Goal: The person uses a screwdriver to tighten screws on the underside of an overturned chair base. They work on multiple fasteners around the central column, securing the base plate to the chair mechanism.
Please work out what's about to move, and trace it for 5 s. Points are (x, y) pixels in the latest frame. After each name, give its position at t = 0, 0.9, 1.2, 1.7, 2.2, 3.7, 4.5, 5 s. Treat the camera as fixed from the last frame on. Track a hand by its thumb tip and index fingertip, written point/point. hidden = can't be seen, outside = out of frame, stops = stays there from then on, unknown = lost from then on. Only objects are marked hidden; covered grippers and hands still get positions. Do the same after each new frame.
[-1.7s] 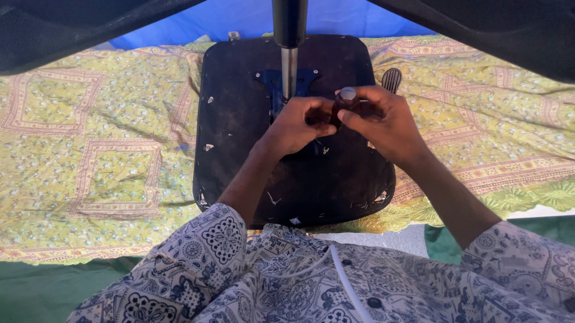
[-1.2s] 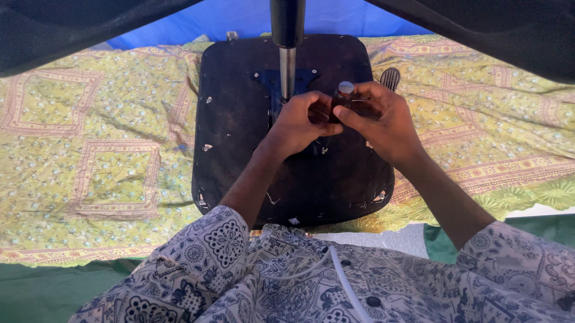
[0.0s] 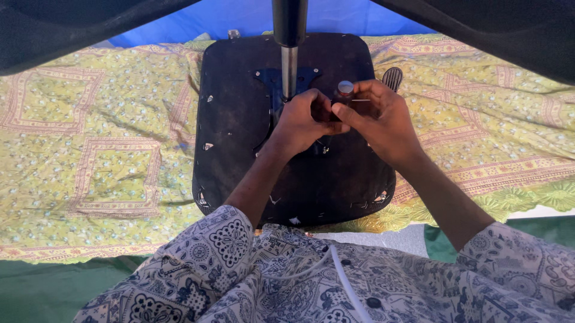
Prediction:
screwdriver with dark red handle: (340, 105) (340, 107) (342, 108) (343, 105) (342, 107) (346, 105) (349, 108) (369, 118)
left hand: (344, 129)/(327, 115) (336, 127)/(339, 113) (346, 133)/(332, 117) (344, 129)/(336, 113) (337, 128)/(341, 112) (341, 127)/(336, 111) (347, 139)/(335, 122) (325, 151)/(324, 149)
right hand: (340, 110)/(345, 96) (346, 113)/(345, 93) (342, 112)/(349, 98) (344, 113)/(351, 95) (349, 112)/(352, 95) (347, 110)/(353, 94) (350, 110)/(354, 96) (375, 110)/(374, 98)

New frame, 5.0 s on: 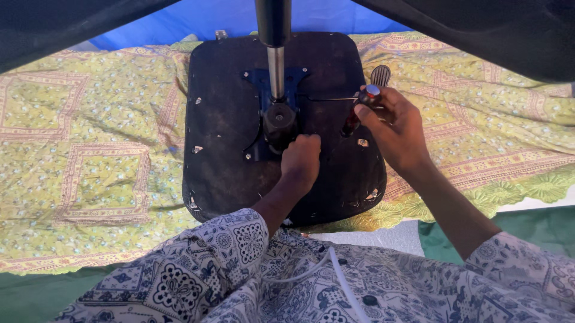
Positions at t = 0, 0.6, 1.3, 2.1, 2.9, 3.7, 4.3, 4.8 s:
screwdriver with dark red handle: (356, 117) (363, 120) (328, 130) (256, 120) (250, 124) (231, 124) stops
metal screw: (248, 156) (248, 156) (248, 156) (240, 159) stops
left hand: (315, 150)/(314, 148) (339, 140)/(329, 139) (300, 165)/(302, 159) (237, 166)/(236, 156) (235, 159)/(234, 153) (234, 151)/(235, 134) (237, 141)/(241, 127) (232, 142)/(239, 133)
right hand: (361, 109)/(360, 96) (367, 111)/(369, 98) (330, 126)/(333, 115) (250, 123)/(256, 109) (242, 123)/(252, 111) (219, 125)/(215, 96) (219, 128)/(230, 110) (230, 131)/(220, 115)

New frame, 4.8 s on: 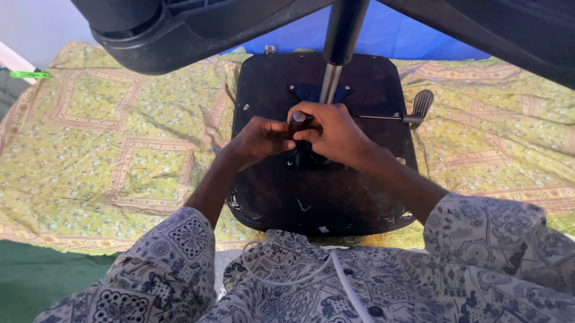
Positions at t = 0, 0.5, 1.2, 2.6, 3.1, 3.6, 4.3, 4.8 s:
screwdriver with dark red handle: (296, 133) (296, 127) (295, 129) (302, 122) (290, 118) stops
left hand: (293, 147)/(300, 139) (302, 144)/(294, 130) (298, 144)/(296, 129) (305, 138)/(300, 120) (300, 133)/(292, 114) (295, 136)/(291, 121) (301, 140)/(290, 127) (292, 133)/(298, 121)
right hand: (300, 136)/(293, 120) (287, 129)/(297, 113) (292, 135)/(291, 113) (299, 116)/(295, 99) (279, 113)/(278, 91) (294, 116)/(288, 92) (287, 118)/(300, 101) (295, 117)/(288, 97)

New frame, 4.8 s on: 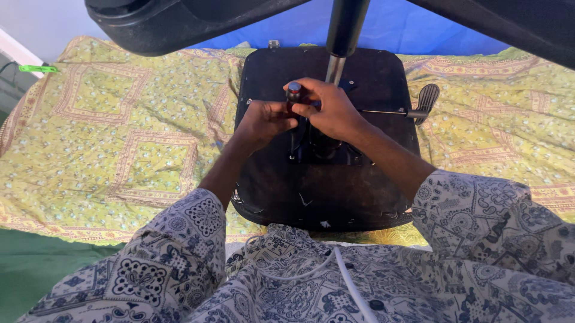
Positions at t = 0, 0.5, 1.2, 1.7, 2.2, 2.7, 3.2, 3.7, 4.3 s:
left hand: (294, 125)/(300, 113) (302, 126)/(291, 113) (297, 127)/(287, 113) (293, 131)/(297, 117) (295, 130)/(293, 115) (297, 128)/(301, 113) (297, 135)/(289, 116) (294, 137)/(292, 124) (293, 128)/(298, 112)
right hand: (297, 108)/(290, 88) (285, 113)/(287, 90) (283, 109)/(297, 92) (295, 108)/(286, 85) (279, 108)/(297, 92) (297, 106)/(286, 89) (279, 115)/(281, 95) (290, 120)/(280, 97) (298, 103)/(290, 87)

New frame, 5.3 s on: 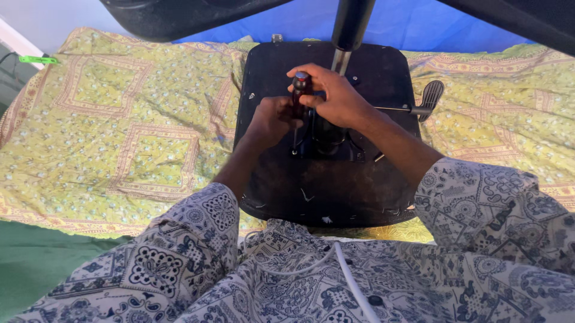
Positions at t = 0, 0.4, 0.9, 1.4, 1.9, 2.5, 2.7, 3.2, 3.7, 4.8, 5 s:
right hand: (301, 102)/(292, 76) (297, 97)/(304, 72) (294, 105)/(287, 86) (288, 102)/(293, 84) (304, 95)/(300, 72) (303, 92)/(298, 75) (306, 94)/(291, 73) (290, 93)/(296, 77) (300, 94)/(297, 80) (296, 94)/(297, 76) (309, 93)/(308, 78)

